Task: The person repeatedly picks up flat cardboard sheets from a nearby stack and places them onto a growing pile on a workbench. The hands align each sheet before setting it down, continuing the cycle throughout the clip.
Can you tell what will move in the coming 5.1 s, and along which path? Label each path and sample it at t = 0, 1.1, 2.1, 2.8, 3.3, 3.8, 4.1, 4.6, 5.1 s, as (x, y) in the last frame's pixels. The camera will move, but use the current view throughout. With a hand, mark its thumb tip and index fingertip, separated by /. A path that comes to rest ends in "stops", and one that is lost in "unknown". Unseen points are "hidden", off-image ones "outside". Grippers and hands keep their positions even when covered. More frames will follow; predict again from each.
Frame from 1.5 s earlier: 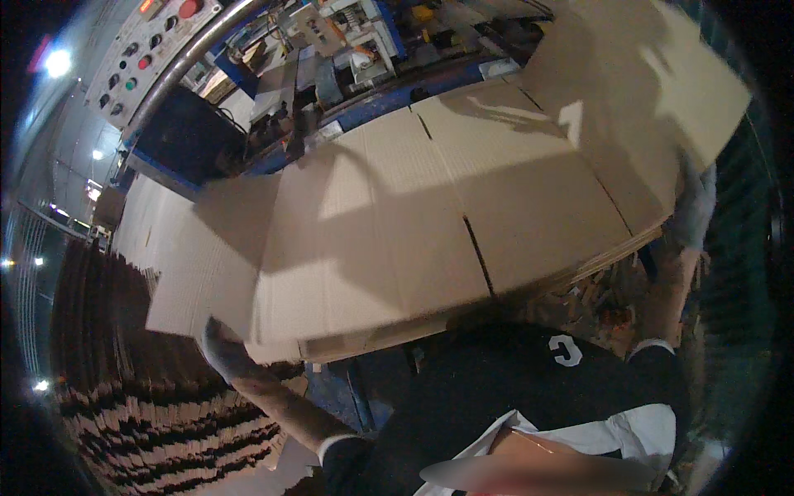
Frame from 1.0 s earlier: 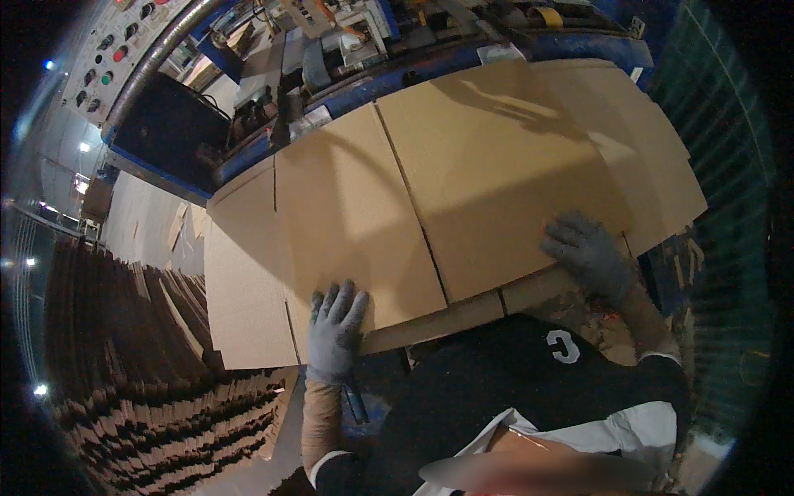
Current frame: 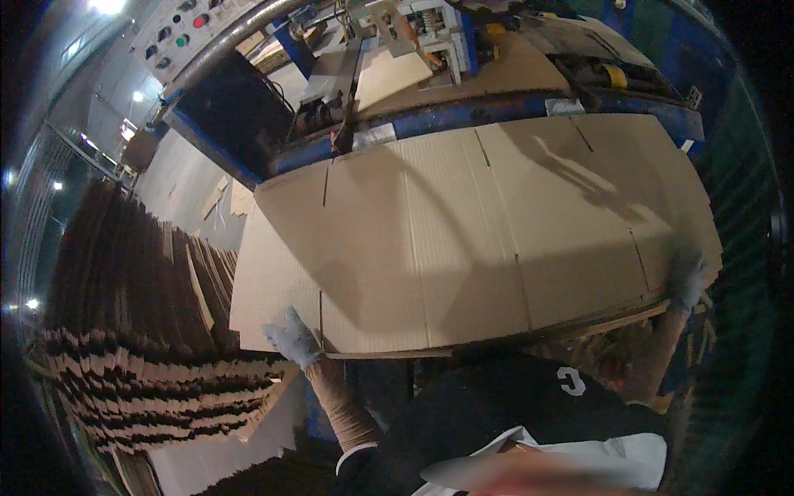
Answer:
slotted brown cardboard sheet: (478, 223) (479, 222) (491, 219) (474, 90) hidden hidden hidden hidden hidden
slotted brown cardboard sheet: hidden hidden hidden (494, 224) (493, 229) (520, 236) (470, 239) (492, 229) (490, 210)
left hand: (289, 300)/(260, 317) (176, 256)/(188, 236) (379, 311)/(397, 283) (312, 227)/(280, 214) (258, 301)/(244, 309) (280, 309)/(262, 309) (253, 303)/(254, 291) (382, 319)/(395, 293) (359, 259)/(351, 230)
right hand: (676, 253)/(682, 235) (710, 234)/(714, 232) (580, 302)/(578, 269) (626, 194)/(633, 182) (731, 249)/(735, 234) unknown

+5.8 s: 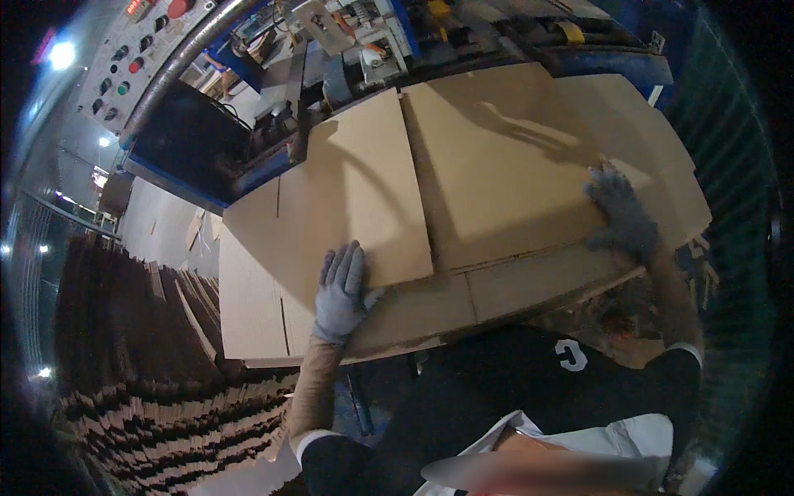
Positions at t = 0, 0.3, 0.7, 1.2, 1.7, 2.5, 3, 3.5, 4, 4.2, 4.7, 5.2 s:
slotted brown cardboard sheet: (449, 174) (426, 134) (402, 79) hidden hidden hidden hidden hidden hidden hidden hidden hidden
slotted brown cardboard sheet: (478, 288) (478, 288) (478, 288) (478, 288) (435, 204) (463, 226) (450, 168) (427, 96) (391, 40) hidden hidden hidden
slotted brown cardboard sheet: hidden hidden hidden hidden hidden hidden (450, 215) (450, 215) (450, 215) (449, 210) (439, 179) (472, 220)
left hand: (386, 290)/(362, 248) (368, 213)/(351, 180) (335, 210)/(286, 198) (275, 323)/(258, 341) (222, 353)/(218, 363) (361, 345)/(375, 318) (352, 279)/(362, 250) (344, 184)/(325, 159) (256, 325)/(245, 346) (231, 343)/(230, 350) (193, 323)/(194, 314) (363, 331)/(369, 302)
right hand: (591, 234)/(592, 182) (566, 179)/(561, 140) (603, 162)/(599, 135) (678, 207)/(686, 190) (700, 121)/(700, 113) (571, 304)/(553, 291) (551, 235)/(546, 187) (517, 136)/(517, 111) (669, 226)/(668, 207) (686, 211)/(693, 196) (714, 165)/(705, 147) (579, 306)/(568, 292)

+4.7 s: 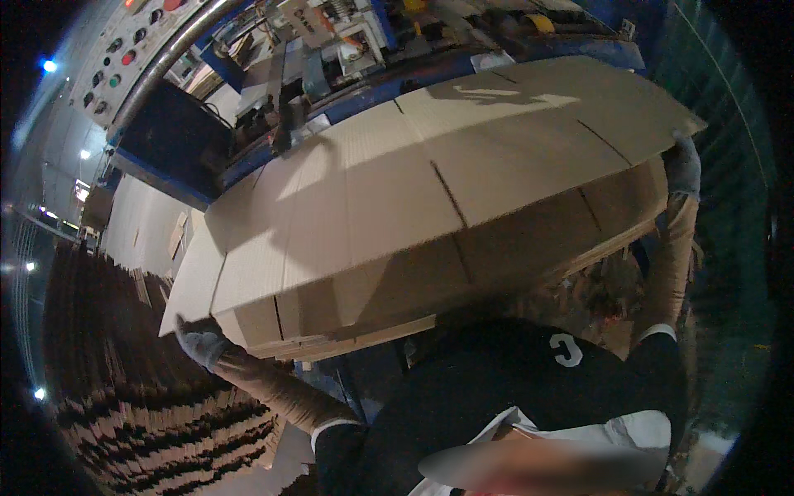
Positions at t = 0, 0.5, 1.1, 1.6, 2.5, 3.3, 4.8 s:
slotted brown cardboard sheet: (416, 155) (449, 195) (404, 113) (410, 36) hidden hidden hidden
slotted brown cardboard sheet: hidden hidden (431, 212) (431, 212) (441, 186) (424, 159) hidden
left hand: (179, 315)/(180, 308) (349, 311)/(354, 280) (327, 204)/(328, 173) (230, 298)/(222, 322) (201, 320)/(204, 306) (335, 281)/(345, 246) (208, 309)/(208, 306)
right hand: (683, 130)/(673, 115) (562, 271)/(550, 257) (504, 153)/(495, 120) (638, 179)/(665, 181) (689, 162)/(699, 146) (546, 217)/(538, 167) (634, 167)/(644, 156)

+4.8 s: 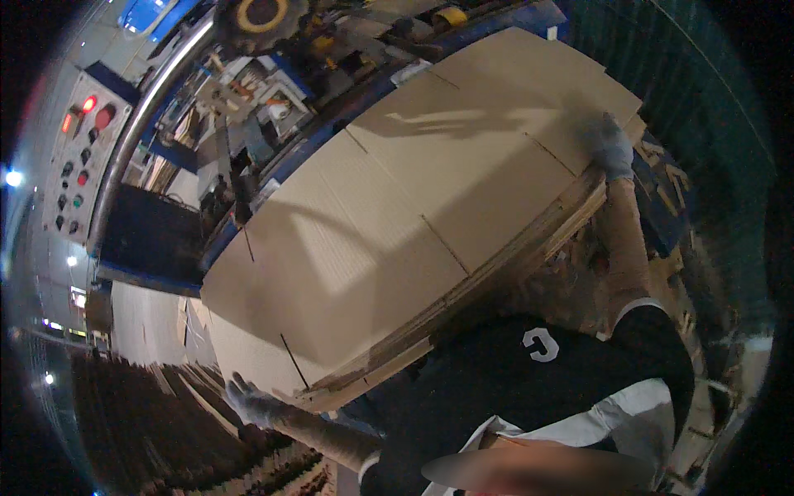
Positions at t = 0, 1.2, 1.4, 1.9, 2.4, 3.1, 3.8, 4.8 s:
slotted brown cardboard sheet: (391, 205) (395, 223) (403, 227) (378, 198) (335, 139) (281, 100) hidden hidden
slotted brown cardboard sheet: hidden hidden hidden (387, 226) (387, 226) (387, 226) (387, 226) (370, 239)
left hand: (225, 388)/(224, 385) (248, 399)/(229, 389) (335, 364)/(317, 341) (337, 324)/(327, 290) (299, 210)/(274, 191) (238, 386)/(242, 389) (276, 377)/(266, 401) (270, 384)/(258, 372)
right hand: (585, 125)/(592, 110) (618, 139)/(622, 121) (536, 259)/(518, 249) (503, 213)/(483, 175) (425, 129)/(419, 108) (609, 138)/(610, 123) (601, 92)/(597, 79) (589, 204)/(585, 184)

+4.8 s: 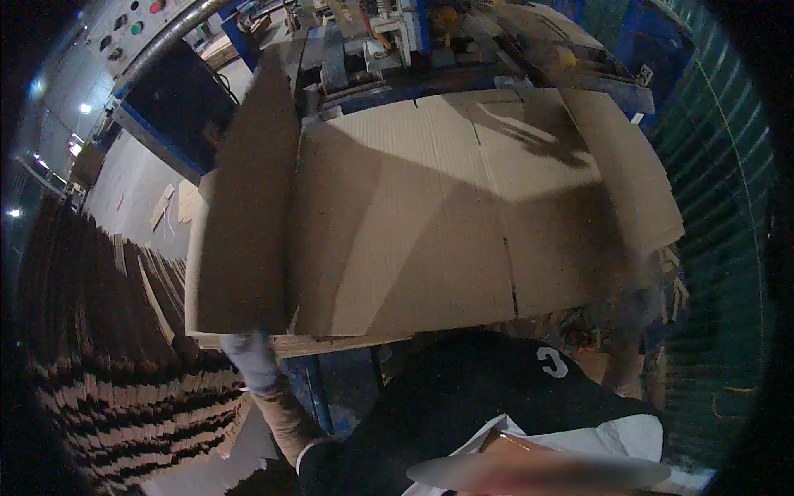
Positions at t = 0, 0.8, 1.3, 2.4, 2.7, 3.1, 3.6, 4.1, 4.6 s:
slotted brown cardboard sheet: (447, 205) (428, 128) (420, 61) hidden hidden hidden hidden hidden hidden
slotted brown cardboard sheet: hidden (475, 197) (475, 197) (471, 196) (460, 210) (448, 176) (420, 95) (445, 36) hidden
slotted brown cardboard sheet: hidden hidden hidden hidden hidden hidden (466, 194) (466, 194) (445, 173)
left hand: (250, 306)/(241, 288) (340, 205)/(345, 171) (274, 208)/(231, 207) (181, 303)/(184, 285) (316, 311)/(313, 284) (333, 293)/(343, 260) (331, 155)/(313, 133) (207, 294)/(192, 308) (174, 314)/(171, 310)
right hand: (622, 271)/(626, 253) (532, 194)/(529, 156) (587, 181)/(595, 164) (679, 212)/(691, 195) (545, 299)/(534, 282) (530, 264)/(524, 224) (485, 141)/(487, 117) (630, 231)/(652, 224) (672, 158)/(679, 150)

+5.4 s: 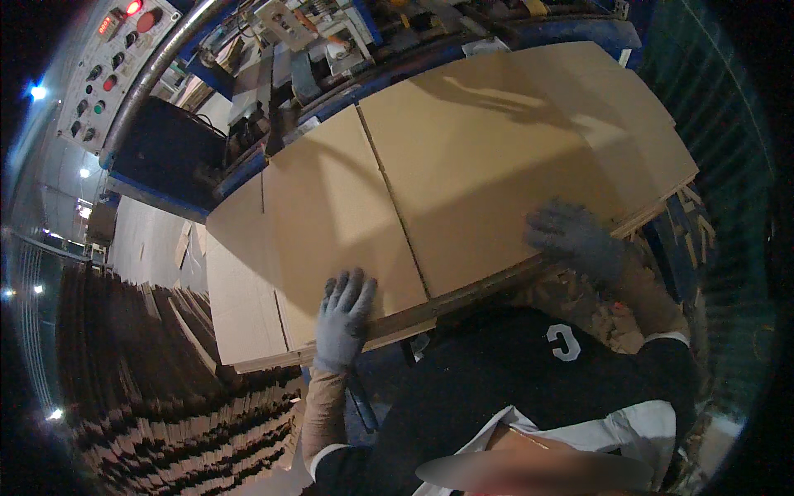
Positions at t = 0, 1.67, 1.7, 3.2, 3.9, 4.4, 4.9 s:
slotted brown cardboard sheet: (428, 188) (407, 17) (407, 17) hidden hidden hidden hidden
slotted brown cardboard sheet: hidden (452, 167) (452, 167) (387, 102) hidden hidden hidden
slotted brown cardboard sheet: hidden hidden hidden (424, 197) (424, 197) (410, 165) (441, 207)
left hand: (365, 311)/(372, 282) (242, 316)/(228, 334) (240, 316)/(227, 334) (318, 197)/(313, 167) (250, 328)/(241, 353) (212, 338)/(209, 331) (332, 335)/(326, 310)
right hand: (549, 257)/(530, 231) (635, 172)/(657, 167) (635, 169)/(656, 164) (497, 141)/(486, 109) (644, 183)/(658, 173) (664, 129)/(675, 116) (569, 273)/(551, 256)

